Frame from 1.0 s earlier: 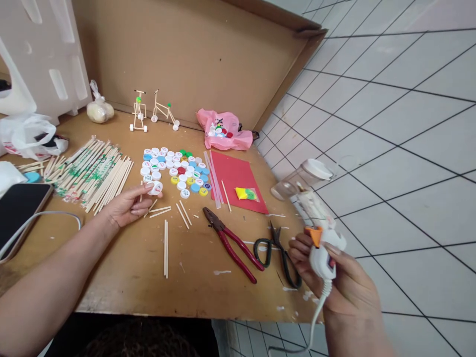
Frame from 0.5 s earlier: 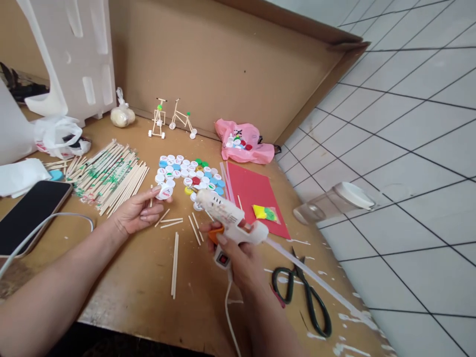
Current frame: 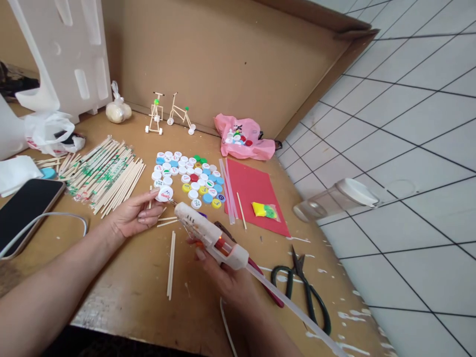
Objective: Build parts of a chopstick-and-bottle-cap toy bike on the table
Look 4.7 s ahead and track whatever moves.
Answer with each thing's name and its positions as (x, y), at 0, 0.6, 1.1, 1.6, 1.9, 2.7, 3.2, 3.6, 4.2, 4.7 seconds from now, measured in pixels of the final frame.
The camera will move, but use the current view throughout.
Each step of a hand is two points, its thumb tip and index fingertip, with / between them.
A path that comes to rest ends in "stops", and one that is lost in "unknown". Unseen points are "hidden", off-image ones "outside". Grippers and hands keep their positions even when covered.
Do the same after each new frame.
white hot glue gun: (210, 238) (222, 228) (222, 226) (214, 226) (211, 232) (207, 237) stops
short wooden chopstick piece: (150, 199) hidden hidden hidden (157, 202) (161, 206) (161, 207) stops
left hand: (164, 192)/(160, 195) (165, 201)/(162, 196) (163, 202)/(161, 195) (173, 208)/(170, 194) (173, 204)/(173, 194) (164, 198)/(169, 194) stops
right hand: (195, 247)/(187, 234) (204, 232)/(200, 225) (203, 233)/(201, 228) (199, 236)/(194, 233) (196, 241)/(191, 235) (193, 246)/(188, 245) stops

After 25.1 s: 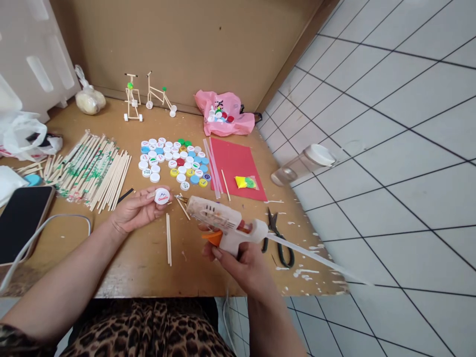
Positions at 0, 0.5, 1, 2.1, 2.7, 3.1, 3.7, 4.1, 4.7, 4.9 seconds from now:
white hot glue gun: (225, 224) (213, 229) (212, 230) (212, 226) (212, 226) (213, 226) (212, 226) (211, 224) (284, 214) (288, 217)
white bottle cap with red print: (162, 195) (163, 197) (164, 198) (164, 197) (166, 197) (167, 199) (167, 200) (168, 198) (151, 183) (149, 182)
left hand: (159, 196)/(168, 190) (161, 198)/(170, 192) (161, 198)/(170, 193) (161, 198)/(166, 189) (164, 200)/(167, 190) (165, 201)/(169, 192) (166, 201)/(169, 193) (169, 201)/(170, 191) (150, 180)/(158, 168) (147, 180)/(154, 169)
right hand: (208, 243)/(204, 232) (203, 244)/(194, 230) (201, 244)/(190, 235) (201, 242)/(189, 234) (202, 244)/(191, 231) (201, 245)/(192, 229) (200, 245)/(189, 232) (199, 243)/(192, 227) (278, 207)/(280, 212) (288, 205)/(290, 206)

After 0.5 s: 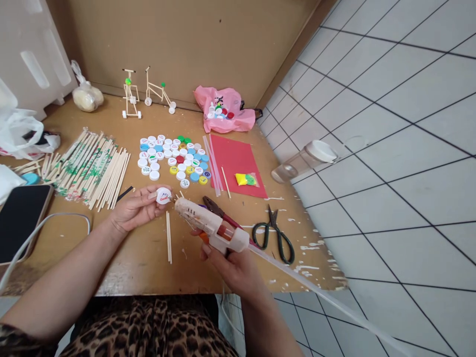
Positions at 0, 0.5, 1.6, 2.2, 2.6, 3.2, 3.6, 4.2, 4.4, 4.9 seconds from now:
white hot glue gun: (213, 227) (212, 228) (212, 224) (213, 224) (214, 224) (213, 224) (212, 222) (285, 212) (289, 214) (287, 208)
white bottle cap with red print: (163, 195) (163, 196) (164, 195) (165, 195) (166, 197) (167, 198) (168, 196) (151, 181) (148, 180) (120, 162)
left hand: (160, 196)/(170, 190) (160, 197)/(170, 191) (161, 197)/(165, 187) (164, 198)/(167, 188) (165, 200)/(169, 190) (166, 199)/(169, 191) (169, 199)/(170, 189) (149, 178)/(157, 166) (146, 178)/(154, 167) (118, 158)/(118, 146)
right hand: (204, 242)/(194, 229) (201, 243)/(190, 233) (202, 241)/(189, 232) (202, 242)/(191, 229) (202, 243)/(192, 227) (200, 243)/(190, 230) (199, 241)/(192, 225) (279, 205)/(281, 209) (289, 202)/(291, 203) (251, 219)/(255, 206)

